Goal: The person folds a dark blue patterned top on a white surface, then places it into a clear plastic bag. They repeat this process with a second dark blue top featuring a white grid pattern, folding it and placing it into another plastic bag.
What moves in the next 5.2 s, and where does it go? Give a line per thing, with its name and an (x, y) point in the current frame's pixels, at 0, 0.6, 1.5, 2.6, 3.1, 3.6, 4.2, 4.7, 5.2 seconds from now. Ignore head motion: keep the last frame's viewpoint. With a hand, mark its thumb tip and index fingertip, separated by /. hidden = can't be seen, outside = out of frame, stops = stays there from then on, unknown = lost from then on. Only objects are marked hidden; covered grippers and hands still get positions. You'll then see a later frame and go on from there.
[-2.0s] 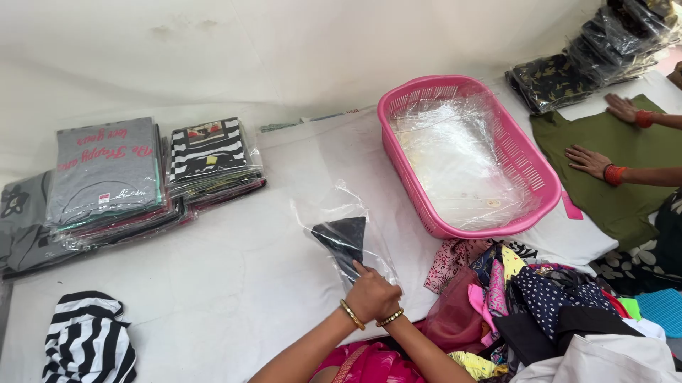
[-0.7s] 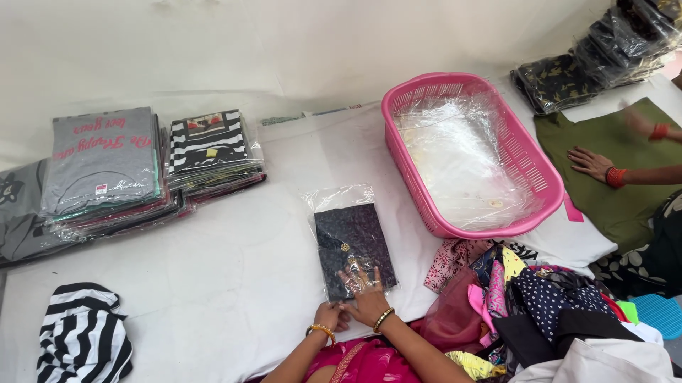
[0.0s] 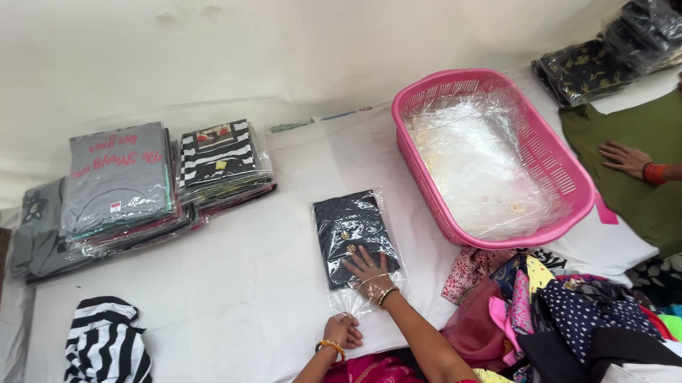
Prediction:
dark blue patterned top with gold buttons: (355, 238) (352, 235) (348, 238) (342, 265) (278, 199) (220, 152) (219, 154) (225, 154) (225, 153)
clear plastic bag: (357, 250) (356, 246) (349, 243) (342, 267) (270, 197) (213, 150) (214, 152) (222, 152) (224, 151)
left hand: (350, 317)/(357, 325) (333, 323)/(341, 325) (319, 289)/(317, 290) (320, 296)/(307, 288) (246, 212)/(237, 196) (199, 180)/(188, 167) (202, 178)/(185, 170) (217, 177)/(188, 178) (222, 174)/(199, 185)
right hand: (351, 287)/(343, 262) (386, 314)/(386, 295) (394, 272)/(396, 275) (378, 286)/(382, 268) (311, 188)/(308, 168) (262, 165)/(265, 147) (257, 166)/(275, 151) (259, 166)/(280, 165) (258, 165)/(277, 165)

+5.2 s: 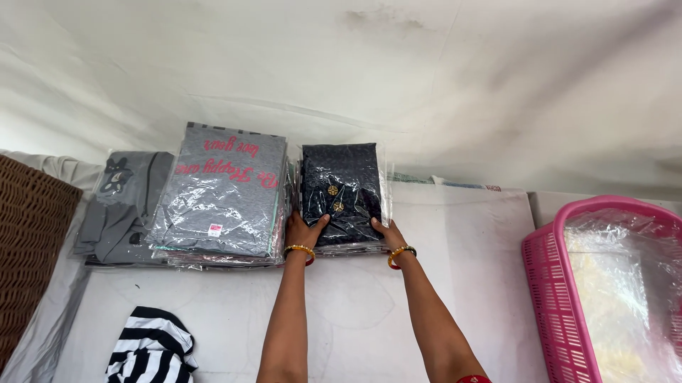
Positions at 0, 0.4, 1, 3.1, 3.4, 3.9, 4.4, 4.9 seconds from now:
dark blue patterned top with gold buttons: (341, 193) (341, 196) (342, 198) (329, 178) stops
clear plastic bag: (344, 195) (344, 198) (344, 201) (333, 182) stops
left hand: (329, 215)/(293, 211) (328, 219)/(291, 210) (342, 229)/(321, 202) unknown
right hand: (370, 218)/(381, 216) (369, 224)/(375, 225) (371, 226)/(375, 230) (401, 362)/(401, 335) (392, 368)/(390, 340) outside/(388, 358) outside/(372, 369) outside/(410, 378)

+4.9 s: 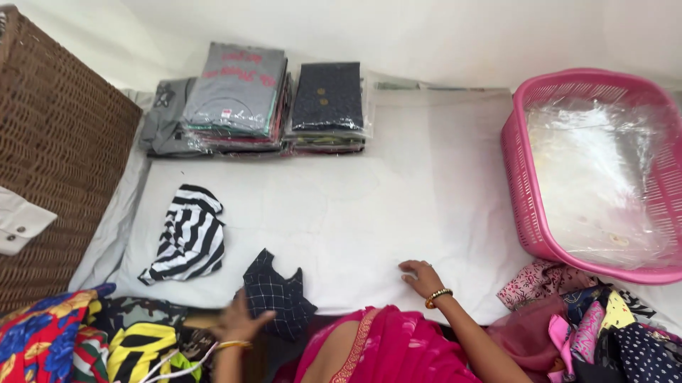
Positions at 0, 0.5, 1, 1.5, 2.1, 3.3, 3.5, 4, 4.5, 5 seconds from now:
dark blue top with white grid pattern: (275, 298) (320, 243) (374, 259) (469, 219) (436, 247) (470, 240) (510, 217) (391, 209) (379, 201) (378, 218)
left hand: (269, 311)/(235, 287) (288, 265)/(289, 245) (319, 256)/(341, 266) (436, 295)/(427, 253) (398, 221)/(409, 206) (466, 177)/(500, 177) (489, 159)/(517, 165) (262, 238)/(267, 226) (307, 237)/(290, 227) (279, 266)/(286, 260)
right hand: (402, 276)/(400, 267) (394, 275)/(392, 250) (411, 248)/(407, 240) (455, 220)/(459, 217) (519, 226)/(520, 226) (558, 214)/(570, 214) (670, 252)/outside (420, 291)/(413, 272) (455, 273)/(456, 266) (463, 296)/(461, 294)

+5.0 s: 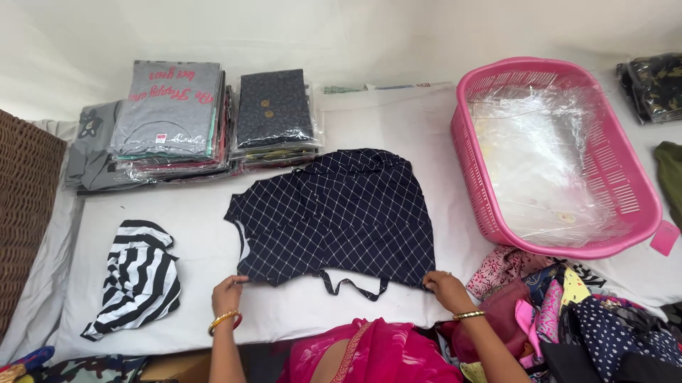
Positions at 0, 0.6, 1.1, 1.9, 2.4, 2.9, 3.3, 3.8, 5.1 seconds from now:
dark blue top with white grid pattern: (336, 221) (335, 218) (331, 215) (331, 213) (332, 242) (331, 254) (330, 251) (331, 254) (310, 272)
left hand: (239, 288)/(246, 280) (233, 255)/(235, 251) (295, 273)/(296, 252) (260, 268)/(269, 249) (245, 306)/(263, 291) (245, 286)/(252, 271) (253, 256)/(248, 239) (250, 257)/(246, 251) (350, 264)/(360, 253)
right hand: (428, 284)/(426, 282) (405, 197)/(405, 189) (368, 302)/(363, 295) (422, 233)/(415, 227) (430, 277)/(425, 272) (403, 234)/(396, 229) (377, 177)/(363, 164) (384, 180)/(381, 180) (412, 251)/(406, 244)

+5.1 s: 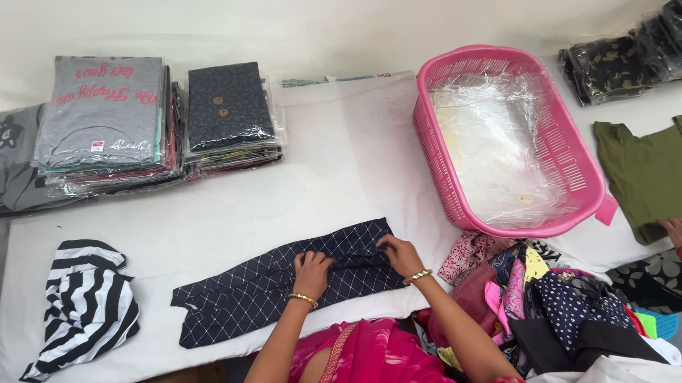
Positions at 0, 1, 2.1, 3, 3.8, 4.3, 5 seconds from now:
dark blue top with white grid pattern: (286, 282) (299, 276) (303, 276) (294, 274) (290, 279) (289, 282) (295, 283)
left hand: (327, 268)/(336, 257) (239, 289)/(222, 270) (192, 291)/(190, 280) (210, 272)/(197, 264) (341, 272)/(355, 257) (360, 263)/(371, 244) (357, 262)/(371, 240)
right hand: (387, 249)/(380, 243) (350, 255)/(348, 231) (367, 227)/(372, 204) (358, 230)/(359, 212) (402, 249)/(403, 234) (390, 252)/(392, 241) (401, 258)/(394, 252)

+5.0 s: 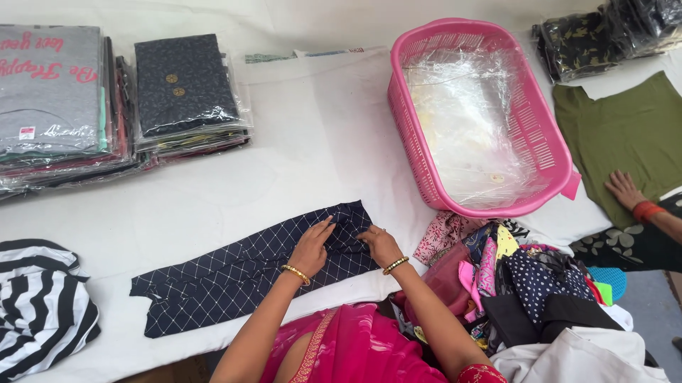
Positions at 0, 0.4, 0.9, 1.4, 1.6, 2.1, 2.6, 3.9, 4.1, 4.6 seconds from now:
dark blue top with white grid pattern: (256, 271) (256, 268) (259, 274) (257, 275) (261, 268) (249, 269) (244, 274) (307, 240) (308, 237) (307, 230)
left hand: (320, 247)/(334, 224) (320, 248)/(335, 225) (347, 280)/(358, 253) (334, 242)/(335, 233) (331, 239)/(335, 232) (294, 235)/(319, 239) (313, 263)/(303, 251) (222, 244)/(208, 231) (226, 239)/(216, 236) (235, 259)/(224, 253)
right hand: (365, 241)/(358, 236) (359, 238)/(363, 233) (365, 218)/(373, 207) (353, 240)/(369, 222) (355, 242)/(371, 217) (316, 265)/(306, 246) (340, 240)/(342, 231) (376, 195)/(386, 183) (372, 197)/(378, 185) (342, 234)/(340, 218)

